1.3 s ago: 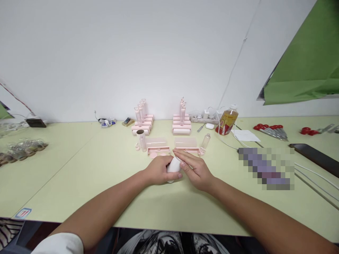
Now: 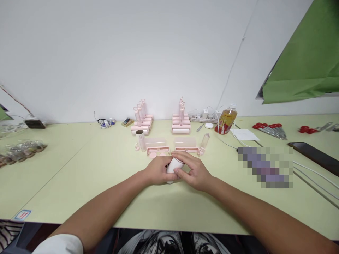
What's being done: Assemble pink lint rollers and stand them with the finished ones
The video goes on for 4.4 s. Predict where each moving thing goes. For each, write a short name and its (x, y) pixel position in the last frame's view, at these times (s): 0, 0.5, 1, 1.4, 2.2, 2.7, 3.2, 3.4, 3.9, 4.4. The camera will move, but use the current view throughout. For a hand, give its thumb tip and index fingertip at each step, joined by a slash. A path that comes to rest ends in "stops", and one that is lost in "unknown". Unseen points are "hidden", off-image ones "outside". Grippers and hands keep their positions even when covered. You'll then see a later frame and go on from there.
white adhesive paper roll: (174, 169) (173, 164) (168, 160) (165, 163) (167, 156) (161, 153) (165, 154) (167, 154) (173, 158) (172, 159)
round pink end cap: (179, 160) (177, 154) (170, 148) (162, 148) hidden hidden hidden hidden hidden hidden
round pink end cap: hidden hidden hidden hidden (184, 163) (182, 153) (177, 158) (178, 158) (182, 150) (179, 149)
left hand: (180, 176)/(175, 170) (180, 172)/(174, 166) (174, 164)/(170, 149) (169, 156)/(162, 148) (159, 144)/(152, 151) (152, 140)/(151, 143) (156, 141)/(157, 146) (158, 141)/(158, 147) (176, 165)/(173, 161) (177, 167)/(175, 161)
right hand: (176, 170)/(170, 155) (189, 159)/(195, 146) (182, 159)/(180, 152) (180, 163)/(177, 157) (185, 165)/(185, 165) (181, 158)/(186, 158) (177, 163)/(180, 163) (178, 162)/(180, 162) (184, 152)/(184, 152) (191, 152)/(193, 141)

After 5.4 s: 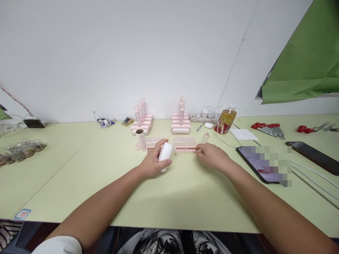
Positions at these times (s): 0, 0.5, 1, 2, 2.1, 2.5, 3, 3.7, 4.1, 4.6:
white adhesive paper roll: (165, 156) (163, 152) (163, 153) (165, 153) (166, 153) (171, 161) (172, 163) (171, 170) (169, 170) (168, 171)
pink roller frame: (186, 150) (183, 161) (178, 170) (176, 173) (178, 180) (179, 175) (178, 175) (174, 181) stops
left hand: (170, 161)/(167, 141) (169, 155)/(162, 137) (168, 151)/(165, 140) (171, 153)/(167, 141) (171, 154)/(167, 141) (176, 160)/(175, 148) (177, 163)/(178, 151) (171, 177)/(184, 159) (169, 177)/(184, 160) (168, 177)/(183, 160)
right hand: (199, 153)/(196, 153) (196, 157)/(195, 159) (186, 159)/(184, 158) (182, 157)/(189, 161) (180, 161)/(188, 165) (180, 152)/(186, 160) (180, 150)/(184, 160) (179, 157)/(181, 162) (178, 160)/(181, 162) (176, 160)/(181, 163)

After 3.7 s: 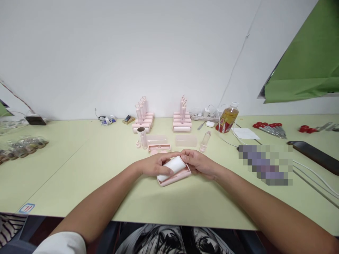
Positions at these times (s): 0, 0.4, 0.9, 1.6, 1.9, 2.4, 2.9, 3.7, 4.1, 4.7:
white adhesive paper roll: (172, 168) (171, 168) (169, 168) (170, 169) (170, 170) (170, 159) (170, 161) (171, 161) (172, 159) (169, 152)
pink roller frame: (176, 178) (175, 177) (175, 177) (177, 178) (174, 178) (174, 167) (174, 168) (176, 168) (177, 165) (176, 155)
left hand: (173, 174)/(185, 157) (171, 174)/(185, 158) (169, 175)/(184, 158) (169, 177)/(185, 158) (168, 177)/(184, 160) (169, 167)/(176, 146) (170, 170)/(176, 146) (171, 163)/(171, 142) (152, 144)/(157, 135) (174, 163)/(171, 141)
right hand: (180, 155)/(183, 160) (180, 158)/(182, 160) (178, 158)/(182, 161) (179, 158)/(184, 161) (180, 161)/(182, 159) (181, 160)/(177, 157) (180, 161)/(175, 158) (181, 157)/(177, 147) (183, 153)/(180, 144) (199, 137)/(201, 137)

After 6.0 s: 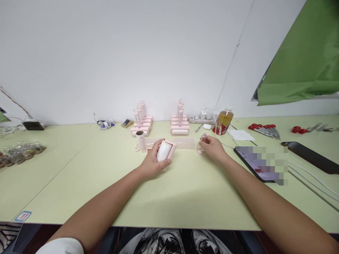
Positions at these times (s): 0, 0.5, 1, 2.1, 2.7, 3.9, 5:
white adhesive paper roll: (164, 151) (158, 150) (160, 151) (162, 150) (154, 146) (158, 149) (160, 151)
pink roller frame: (171, 153) (165, 152) (166, 153) (170, 152) (162, 146) (166, 151) (168, 152)
translucent pink roller handle: (203, 140) (189, 145) (180, 157) (181, 154) (175, 147) (179, 153) (181, 155)
pink handle cap with hanging loop: (200, 151) hidden hidden hidden (200, 143) (192, 153) (195, 156)
left hand: (170, 161)/(164, 140) (166, 153)/(162, 139) (166, 154)/(163, 140) (170, 156)/(165, 142) (164, 149)/(157, 138) (166, 153)/(162, 141) (170, 156)/(163, 142)
right hand: (200, 142)/(201, 143) (188, 149)/(185, 142) (181, 161)/(174, 153) (187, 149)/(183, 144) (193, 146)/(196, 147) (191, 149)/(187, 146) (192, 142)/(192, 151)

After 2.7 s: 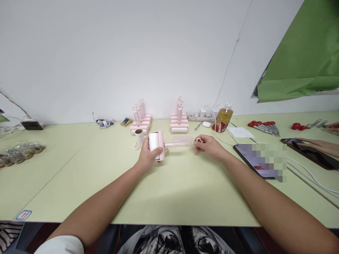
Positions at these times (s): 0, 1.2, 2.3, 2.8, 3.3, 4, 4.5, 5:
white adhesive paper roll: (154, 144) (158, 147) (160, 149) (154, 154) (166, 135) (180, 145) stops
pink roller frame: (161, 145) (165, 149) (167, 150) (164, 154) (166, 144) (176, 151) stops
translucent pink roller handle: (175, 145) (178, 151) (180, 153) (176, 152) (165, 157) (168, 159) stops
pink handle cap with hanging loop: (199, 141) (192, 151) (194, 154) (190, 153) (165, 172) (156, 179) stops
translucent roller cover: (184, 140) (184, 140) (184, 140) (184, 140) (189, 140) (192, 130) (185, 137) (184, 139)
left hand: (163, 147)/(157, 136) (166, 151)/(161, 139) (170, 154)/(163, 140) (173, 160)/(177, 145) (170, 154)/(166, 158) (173, 161)/(167, 164) stops
right hand: (193, 144)/(196, 144) (190, 147)/(187, 144) (192, 139)/(191, 148) (186, 144)/(184, 145) (188, 144)/(186, 135) (199, 134)/(199, 131) (192, 141)/(191, 137) (190, 143)/(190, 139)

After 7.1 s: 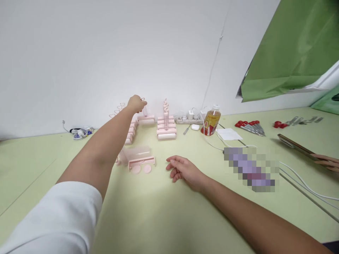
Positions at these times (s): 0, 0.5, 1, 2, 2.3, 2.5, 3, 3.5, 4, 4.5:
white adhesive paper roll: (122, 157) (122, 157) (122, 157) (165, 153) (173, 159) (171, 161) (168, 172) (166, 181) stops
round pink end cap: (147, 169) (147, 169) (147, 169) (147, 169) (147, 169) (148, 169) (150, 168) (152, 168) (156, 171) (156, 168)
left hand: (146, 106)/(142, 106) (150, 107)/(146, 110) (138, 121)/(134, 121) (154, 155)/(149, 150) (153, 176)/(151, 173) (149, 177)/(148, 182) (147, 165)/(150, 158) (152, 172)/(146, 174) (155, 176)/(153, 174) (155, 183)/(152, 164)
right hand: (169, 161)/(167, 163) (166, 168)/(165, 168) (166, 169)/(165, 168) (169, 167)/(165, 162) (172, 161)/(170, 160) (170, 163)/(168, 161) (165, 177)/(166, 173) (162, 190)/(166, 184) (162, 191)/(165, 185) (162, 188)/(167, 183)

